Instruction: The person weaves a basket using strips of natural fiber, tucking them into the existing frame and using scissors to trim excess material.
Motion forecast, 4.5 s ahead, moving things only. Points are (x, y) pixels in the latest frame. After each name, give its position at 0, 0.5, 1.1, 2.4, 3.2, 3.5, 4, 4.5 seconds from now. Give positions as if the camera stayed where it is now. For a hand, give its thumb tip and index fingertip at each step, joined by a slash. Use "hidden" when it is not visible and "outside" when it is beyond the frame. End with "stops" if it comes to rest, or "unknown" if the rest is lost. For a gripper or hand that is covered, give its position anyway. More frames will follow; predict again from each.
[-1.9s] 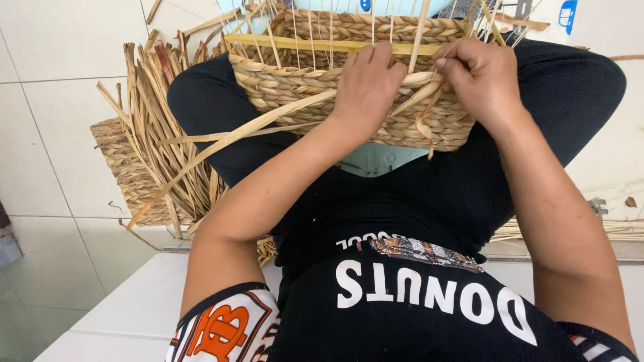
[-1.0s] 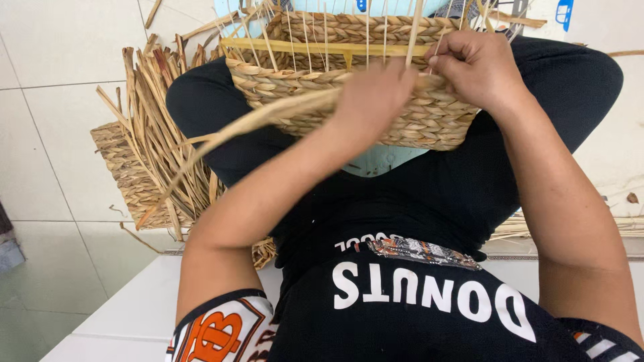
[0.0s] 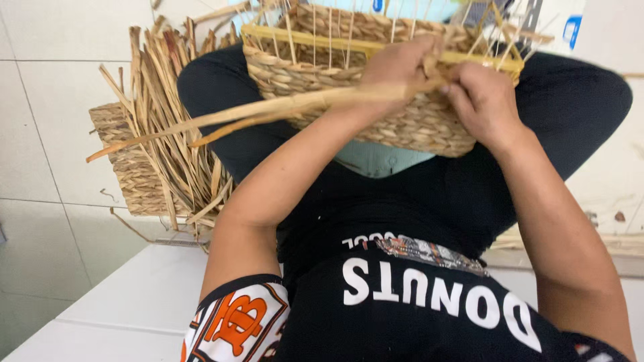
long dried fiber strip: (257, 108) (276, 148) (270, 151) (302, 104) (268, 111) (284, 99) (277, 102) (240, 136)
dried fiber strip with orange tip: (257, 121) (276, 117) (278, 120) (257, 146) (270, 148) (279, 168) (286, 134) hidden
left hand: (431, 73)/(428, 68) (422, 86)/(419, 79) (395, 100)/(393, 80) (415, 74)/(415, 69) (389, 94)/(386, 74) (425, 125)/(413, 120) (388, 87)/(391, 81) (363, 63)/(354, 62)
right hand: (444, 84)/(453, 86) (422, 80)/(428, 79) (429, 61)/(427, 58) (424, 83)/(435, 76) (416, 57)/(419, 63) (415, 56)/(422, 67) (412, 59)/(418, 65) (396, 79)/(405, 74)

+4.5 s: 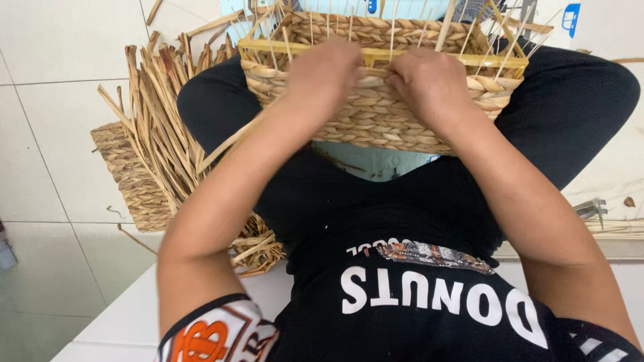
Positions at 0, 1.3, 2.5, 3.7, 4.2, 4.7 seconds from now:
woven basket with yellow frame: (380, 84) (381, 84) (417, 89) (426, 98) (437, 92) (432, 94)
long dried fiber strip: (233, 141) (346, 121) (341, 138) (420, 76) (304, 58) (297, 66)
dried fiber strip with orange tip: hidden (293, 20) (335, 68) (256, 90) (272, 83) (267, 85)
left hand: (355, 62)/(346, 61) (367, 68)/(360, 46) (281, 53)/(263, 39) (394, 75)/(394, 70) (408, 101)/(412, 88) (441, 62)/(446, 52)
right hand: (389, 77)/(398, 72) (388, 80)/(395, 80) (443, 34)/(439, 34) (446, 53)/(453, 65) (426, 75)/(437, 79) (441, 79)/(467, 56)

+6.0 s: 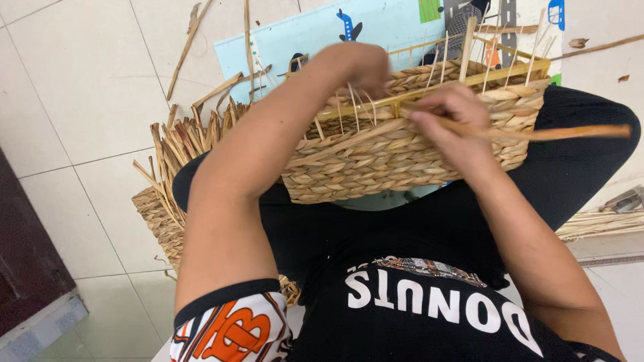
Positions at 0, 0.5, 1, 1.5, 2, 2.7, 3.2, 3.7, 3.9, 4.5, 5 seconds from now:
woven basket with yellow frame: (411, 131) (407, 132) (406, 127) (403, 128) (407, 120) (407, 120) (407, 120) (405, 121) (401, 123) (407, 126) (398, 122)
long dried fiber strip: (528, 135) (324, 48) (308, 51) (357, 118) (406, 120) (356, 208) (284, 220) (299, 177) (243, 198) (312, 161) (332, 191)
dried fiber strip with orange tip: (337, 147) (337, 147) (337, 147) (337, 147) (379, 181) (402, 117) (398, 117) (372, 151) (353, 130) (301, 97) (330, 91)
left hand: (371, 93)/(372, 91) (302, 62)/(303, 48) (393, 80)/(372, 104) (362, 43)/(349, 63) (354, 212)/(351, 207) (394, 157)/(398, 137) (353, 196)/(360, 190) (362, 180)/(359, 174) (334, 134)/(339, 127) (289, 114)/(290, 100) (378, 112)/(370, 117)
right hand: (416, 114)/(421, 114) (442, 101)/(451, 96) (398, 104)/(396, 98) (378, 128)/(382, 121) (417, 150)/(410, 131) (317, 297)/(261, 296) (356, 160)/(345, 150) (410, 97)/(398, 89) (408, 103)/(395, 94) (374, 112)/(378, 110) (386, 119)/(386, 110)

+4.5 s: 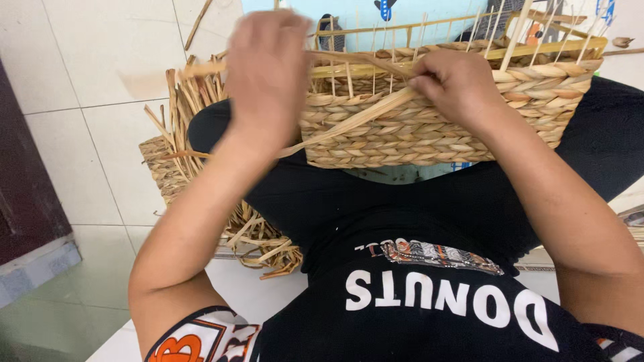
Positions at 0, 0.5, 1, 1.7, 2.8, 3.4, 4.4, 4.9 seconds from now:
woven basket with yellow frame: (443, 106) (434, 99) (436, 102) (439, 102) (415, 95) (410, 96) (423, 100) (434, 97)
long dried fiber strip: (332, 133) (350, 167) (353, 179) (354, 180) (374, 164) (369, 164) (352, 162) (343, 172)
dried fiber strip with orange tip: (337, 57) (367, 54) (306, 39) (305, 116) (334, 99) (329, 101) (255, 145) (267, 139)
thin dried fiber strip: hidden hidden hidden hidden (176, 183) (175, 179) (242, 156) (250, 152)
left hand: (320, 76)/(323, 60) (414, 86)/(403, 91) (370, 78)/(376, 65) (239, 143)/(237, 150) (182, 149)/(181, 148) (187, 139)/(187, 143) (378, 80)/(374, 79) (399, 80)/(395, 70)
right hand: (409, 85)/(413, 84) (422, 94)/(424, 84) (404, 90)/(410, 87) (411, 68)/(413, 68) (485, 53)/(480, 48) (479, 53)/(472, 49) (445, 36)/(441, 34) (412, 93)/(415, 89)

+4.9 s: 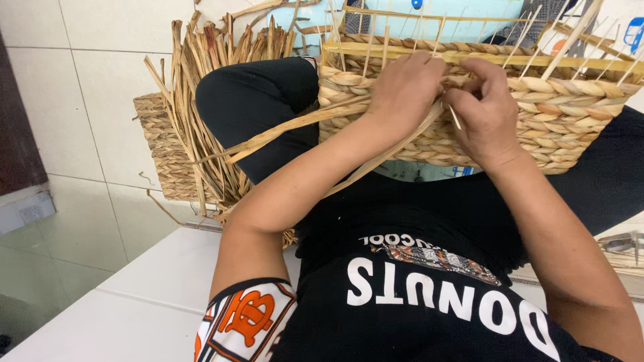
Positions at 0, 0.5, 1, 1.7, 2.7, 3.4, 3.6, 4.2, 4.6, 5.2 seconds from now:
long dried fiber strip: (367, 169) (439, 109) (277, 97) (398, 38) (289, 119) (279, 116) (294, 119) (291, 124) (367, 131) (263, 121)
dried fiber strip with orange tip: (292, 124) (321, 119) (264, 140) (286, 149) (403, 104) (250, 133) (322, 42) (309, 88) (277, 120) (247, 143)
thin dried fiber strip: (272, 136) (296, 128) (252, 149) (261, 155) (246, 161) (240, 142) (287, 50) (344, 68) (294, 129) (235, 148)
left hand: (438, 83)/(435, 72) (427, 124)/(416, 109) (398, 78)/(396, 74) (431, 101)/(426, 105) (391, 112)/(376, 104) (363, 85)/(365, 79) (399, 94)/(402, 87) (406, 100)/(410, 98) (376, 92)/(376, 86) (369, 83)/(358, 78)
right hand: (449, 99)/(454, 95) (454, 67)/(456, 67) (428, 82)/(439, 76) (433, 84)/(437, 79) (428, 67)/(427, 71) (402, 90)/(412, 89) (415, 75)/(422, 75) (408, 83)/(413, 81) (419, 70)/(417, 70) (395, 93)/(412, 88)

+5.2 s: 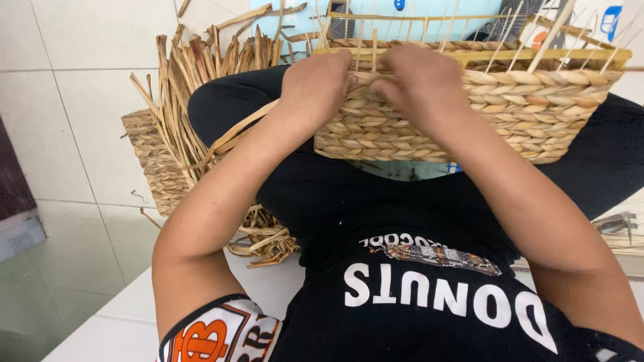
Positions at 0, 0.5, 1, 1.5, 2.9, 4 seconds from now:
long dried fiber strip: (247, 123) (220, 66) (254, 112) (252, 119) (258, 102) (280, 37)
dried fiber strip with orange tip: (231, 146) (243, 141) (241, 153) (251, 136) (260, 75) (251, 90)
thin dried fiber strip: (219, 152) (213, 153) (216, 164) (234, 148) (238, 86) (240, 80)
left hand: (352, 79)/(340, 74) (369, 63)/(370, 52) (348, 77)/(346, 68) (341, 101)/(340, 92) (348, 79)/(340, 51) (330, 84)/(330, 75)
right hand: (378, 87)/(395, 81) (386, 82)/(394, 80) (377, 75)/(374, 75) (380, 61)/(375, 62) (357, 80)/(358, 77) (339, 71)/(348, 67)

